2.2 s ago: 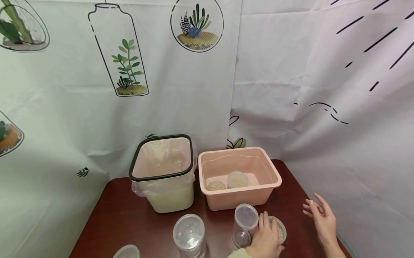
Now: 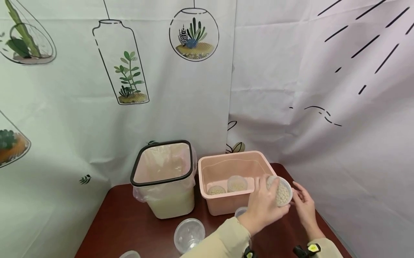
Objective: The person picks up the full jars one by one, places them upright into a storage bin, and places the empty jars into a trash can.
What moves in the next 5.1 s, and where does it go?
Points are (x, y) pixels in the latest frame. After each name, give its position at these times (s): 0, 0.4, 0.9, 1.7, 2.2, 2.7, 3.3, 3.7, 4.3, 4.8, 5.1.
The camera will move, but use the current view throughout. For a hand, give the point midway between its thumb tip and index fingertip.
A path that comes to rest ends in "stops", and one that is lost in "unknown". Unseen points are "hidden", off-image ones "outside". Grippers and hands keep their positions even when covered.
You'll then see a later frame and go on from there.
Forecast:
small clear jar of beans: (279, 193) (270, 178) (264, 170) (260, 169) (261, 173) (261, 177) (254, 183) (252, 183) (246, 181) (243, 176) (242, 175)
left hand: (284, 194) (274, 181) (267, 172) (263, 172) (264, 175) (263, 178) (257, 182) (256, 181) (246, 174) (233, 173) (230, 175)
right hand: (293, 190) (287, 186) (279, 183) (276, 184) (276, 184) (277, 186) stops

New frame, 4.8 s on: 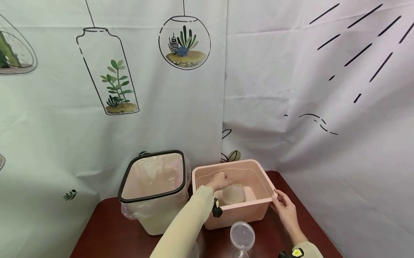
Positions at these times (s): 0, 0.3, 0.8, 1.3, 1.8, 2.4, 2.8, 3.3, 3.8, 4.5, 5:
small clear jar of beans: (238, 186) (237, 185) (237, 185) (236, 185) (236, 185) (234, 185) (233, 185) (233, 185) (229, 184) (221, 184) (221, 187)
left hand: (228, 183) (225, 185) (227, 184) (226, 184) (223, 188) (222, 191) (224, 190) (223, 194) (221, 195) (223, 185) (223, 177)

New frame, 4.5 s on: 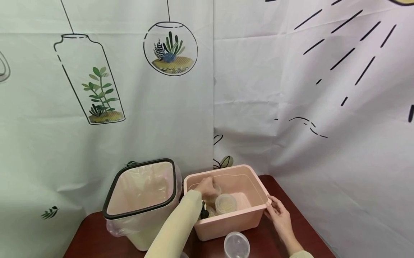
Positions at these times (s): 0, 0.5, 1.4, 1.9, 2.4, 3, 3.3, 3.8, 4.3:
left hand: (215, 192) (215, 184) (218, 182) (205, 191) (183, 202) (144, 212) (127, 213) (115, 213) (116, 215)
right hand: (268, 203) (267, 202) (266, 203) (262, 206) (254, 221) (243, 246) (238, 253) (233, 256) (234, 250)

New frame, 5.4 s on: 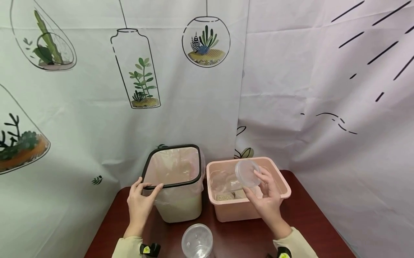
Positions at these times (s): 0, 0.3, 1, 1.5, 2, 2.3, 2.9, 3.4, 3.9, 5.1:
narrow empty clear jar: (235, 178) (221, 164) (195, 162) (183, 170) (179, 176) (179, 176) hidden hidden hidden hidden
right hand: (248, 183) (230, 169) (195, 166) (179, 173) (181, 174) (184, 172) (196, 180) (196, 204) (196, 221) (197, 253)

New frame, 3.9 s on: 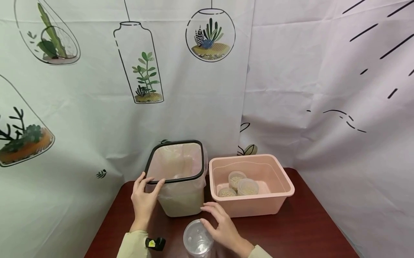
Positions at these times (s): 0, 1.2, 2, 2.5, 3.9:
wide empty clear jar: (199, 240) (199, 240) (199, 240) (198, 234) (202, 199)
right hand: (197, 218) (198, 249) (197, 250) (197, 244) (204, 209)

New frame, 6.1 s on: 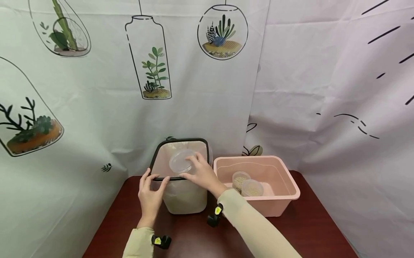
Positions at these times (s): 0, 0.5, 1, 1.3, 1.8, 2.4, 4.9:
wide empty clear jar: (183, 164) (172, 174) stops
left hand: (159, 180) (159, 180) (157, 177) (152, 180) (136, 188) (122, 199) (95, 226)
right hand: (179, 169) (180, 171) (183, 171) (184, 174) (176, 192) (151, 238) outside

